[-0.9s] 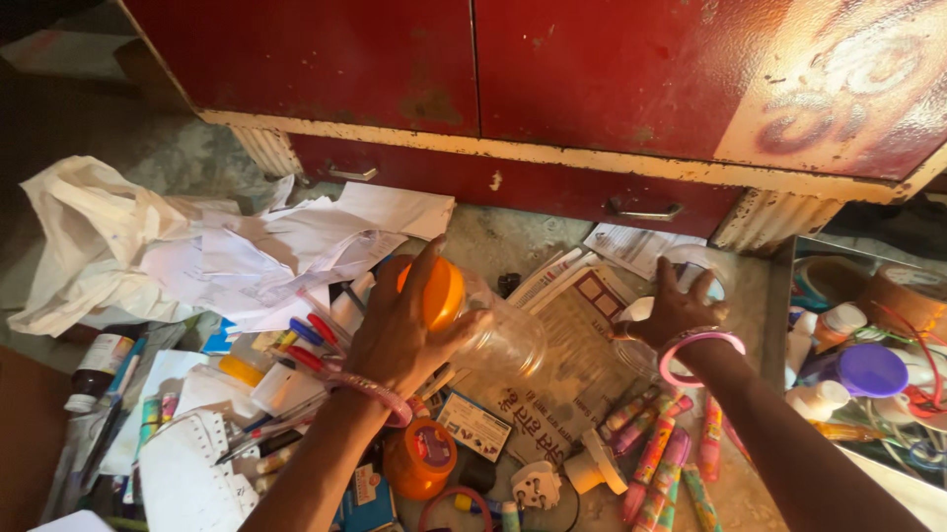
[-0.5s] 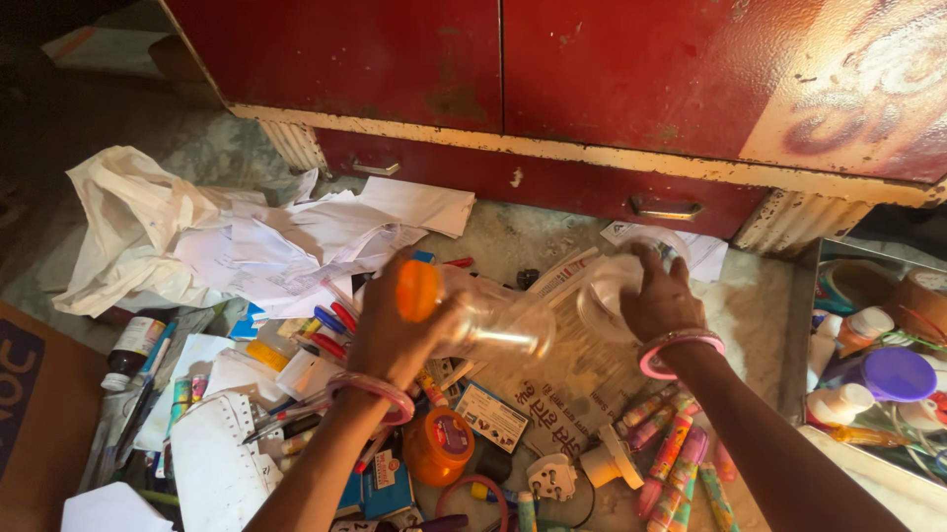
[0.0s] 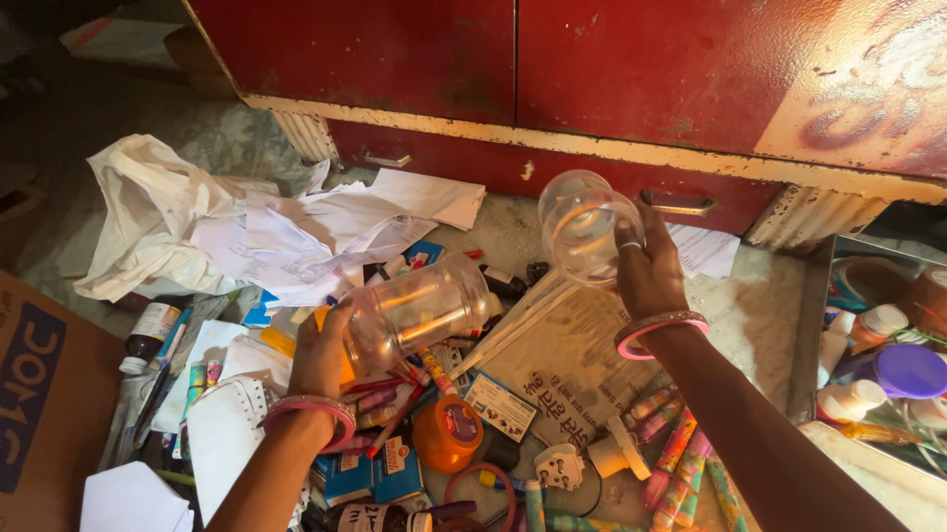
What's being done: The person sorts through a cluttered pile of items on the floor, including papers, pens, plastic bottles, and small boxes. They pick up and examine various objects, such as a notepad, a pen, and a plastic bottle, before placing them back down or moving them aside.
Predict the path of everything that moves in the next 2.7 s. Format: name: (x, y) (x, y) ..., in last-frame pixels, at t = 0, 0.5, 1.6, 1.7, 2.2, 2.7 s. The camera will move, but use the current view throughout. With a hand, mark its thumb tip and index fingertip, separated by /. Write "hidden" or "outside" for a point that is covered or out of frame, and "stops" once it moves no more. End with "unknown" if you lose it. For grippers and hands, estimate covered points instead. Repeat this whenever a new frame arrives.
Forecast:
large clear jar with orange lid: (407, 315) (445, 347) (419, 343) stops
clear plastic jar with blue label: (589, 228) (633, 234) (629, 281) (624, 284) (618, 287) (666, 332)
small container with orange lid: hidden hidden hidden hidden (514, 417) (430, 372)
left hand: (349, 304)/(329, 306) (467, 341)/(449, 281) (558, 520)/(558, 491) (560, 521)/(554, 504) (495, 408)/(485, 395) (402, 328)/(406, 324)
right hand: (623, 222)/(631, 196) (667, 226)/(666, 212) (654, 265)/(658, 235) (645, 269)/(653, 239) (569, 337)/(605, 268) (453, 364)/(441, 346)

